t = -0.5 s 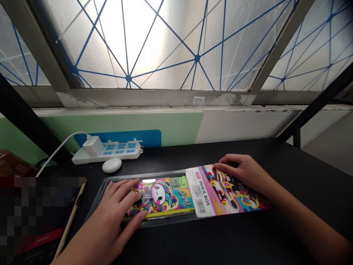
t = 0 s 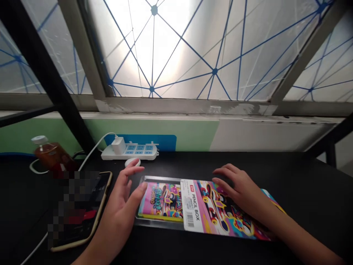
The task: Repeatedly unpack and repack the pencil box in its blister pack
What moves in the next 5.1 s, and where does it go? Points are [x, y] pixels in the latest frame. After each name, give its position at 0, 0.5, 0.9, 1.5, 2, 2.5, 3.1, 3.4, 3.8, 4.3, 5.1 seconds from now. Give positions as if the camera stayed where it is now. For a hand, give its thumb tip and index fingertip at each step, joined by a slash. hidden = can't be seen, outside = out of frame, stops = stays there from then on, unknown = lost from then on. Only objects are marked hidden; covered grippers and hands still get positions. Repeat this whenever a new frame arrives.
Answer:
colorful cartoon pencil box: [168, 202] [172, 205] [175, 207] [179, 210] [184, 208] [186, 198] [168, 200] [158, 201] [169, 196] [169, 190] [177, 189]
printed cardboard backing card: [232, 210] [191, 214] [188, 219] [175, 232] [183, 204] [182, 188] [178, 194] [206, 189] [232, 187] [268, 179] [171, 238]
clear plastic blister tray: [165, 204] [171, 206] [176, 208] [181, 211] [188, 208] [187, 201] [169, 200] [160, 199] [172, 196] [177, 190] [184, 189]
left hand: [142, 180]/[143, 173] [145, 186]/[143, 177] [142, 181]/[144, 176] [157, 220]/[159, 188] [155, 223]/[168, 200] [152, 204]/[162, 189] [168, 229]/[162, 181] [166, 226]/[163, 183] [158, 225]/[160, 183] [156, 213]/[154, 179] [154, 196]/[158, 180]
right hand: [215, 179]/[214, 178] [193, 224]/[183, 213] [208, 195]/[214, 191] [208, 216]/[202, 219] [212, 196]/[209, 170] [217, 203]/[210, 191] [190, 231]/[178, 194] [200, 214]/[192, 184] [227, 196]/[211, 185] [259, 192]/[239, 175] outside/[141, 234]

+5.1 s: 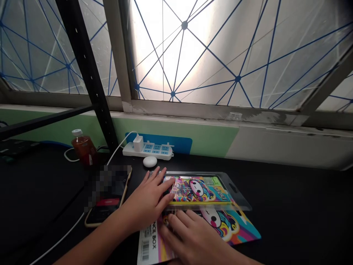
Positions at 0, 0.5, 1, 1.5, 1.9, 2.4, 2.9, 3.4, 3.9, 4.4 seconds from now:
colorful cartoon pencil box: [194, 191] [190, 191] [188, 191] [216, 251] outside [211, 264] [208, 254] [204, 238] [209, 255] [213, 256]
printed cardboard backing card: [197, 232] [195, 211] stops
clear plastic blister tray: [201, 192] [193, 191] [190, 188] [193, 189] stops
left hand: [172, 194]/[176, 180] [175, 196]/[174, 177] [170, 189]/[169, 164] [162, 256]/[181, 250] outside/[170, 229] unknown
right hand: outside/[161, 228] [195, 197]/[193, 180] [195, 197]/[196, 179] outside/[225, 245] outside/[216, 264] [225, 213]/[226, 213] outside/[237, 241] [226, 245]/[216, 223] [212, 236]/[213, 224] [219, 233]/[215, 223]

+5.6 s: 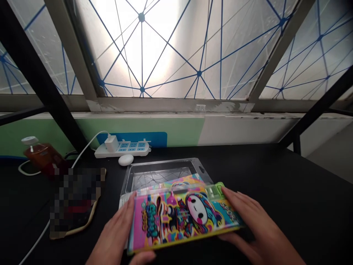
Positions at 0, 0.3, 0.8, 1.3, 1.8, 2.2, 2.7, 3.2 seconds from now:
colorful cartoon pencil box: [185, 219] [162, 172] [164, 174] [162, 180] [159, 175] [152, 177] [146, 185] [149, 190]
printed cardboard backing card: [168, 188] [168, 188] [168, 188] [166, 225] [175, 218] [191, 211] [215, 200] [227, 190]
clear plastic blister tray: [164, 174] [164, 174] [164, 174] [167, 181] [161, 176] [155, 178] [149, 186] [152, 190]
right hand: [222, 221]/[222, 188] [188, 180]/[185, 159] [182, 203]/[174, 188] [178, 243]/[161, 228] [171, 258]/[166, 214] [170, 238]/[172, 208] [198, 188]/[210, 191] [208, 173]/[220, 180]

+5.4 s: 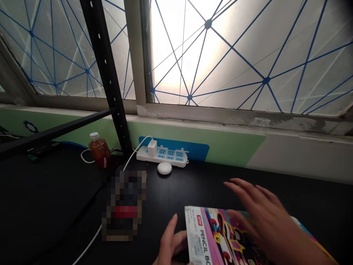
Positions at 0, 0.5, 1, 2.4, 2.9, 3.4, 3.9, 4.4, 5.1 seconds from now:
colorful cartoon pencil box: hidden hidden [236, 262] hidden hidden [220, 249] [195, 211] [215, 207] [211, 203]
printed cardboard backing card: [237, 239] outside outside hidden hidden outside outside outside [231, 254]
clear plastic blister tray: hidden hidden outside hidden hidden [215, 248] [201, 213] [222, 209] [216, 203]

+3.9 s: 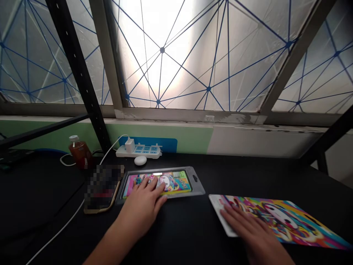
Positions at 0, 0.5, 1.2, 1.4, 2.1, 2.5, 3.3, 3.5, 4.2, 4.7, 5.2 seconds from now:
colorful cartoon pencil box: [159, 183] [172, 178] [173, 178] [175, 177] [180, 229] [182, 230] [188, 222] [193, 222] [191, 217] [190, 219] [195, 224]
printed cardboard backing card: [273, 221] [181, 216] [170, 195] stops
clear plastic blister tray: [163, 184] [176, 178] [173, 175] [169, 176] stops
left hand: [163, 196]/[165, 183] [173, 187]/[175, 180] [167, 196]/[168, 176] [158, 181]/[159, 162] unknown
right hand: [248, 235]/[218, 211] [143, 259]/[141, 224] [185, 184]/[184, 169] [184, 178]/[187, 168] [219, 244]/[200, 231] [214, 248]/[204, 215] [230, 240]/[218, 204] [223, 220]/[220, 199] [184, 203]/[183, 199] [195, 206]/[189, 203] outside/[229, 212]

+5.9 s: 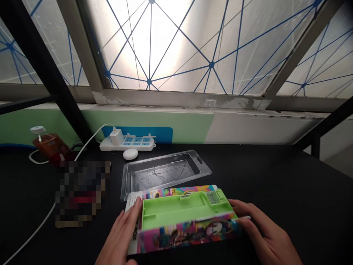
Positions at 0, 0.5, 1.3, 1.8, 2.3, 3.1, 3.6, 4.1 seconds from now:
colorful cartoon pencil box: [188, 217] [188, 218] [164, 171] [166, 171] [158, 168] [153, 180] [153, 181] [153, 184]
printed cardboard backing card: [168, 191] [168, 191] [168, 191] [177, 222] [172, 221] [227, 187] [233, 185] [221, 187]
clear plastic blister tray: [163, 173] [163, 173] [163, 173] [170, 171] [163, 169] [155, 183] [155, 183] [153, 188]
right hand: [238, 216]/[229, 204] [232, 223]/[232, 195] [192, 174]/[186, 163] [179, 208]/[187, 196] [180, 199]/[190, 195] [218, 171]/[231, 179] [224, 166]/[236, 173] [198, 169]/[201, 175]

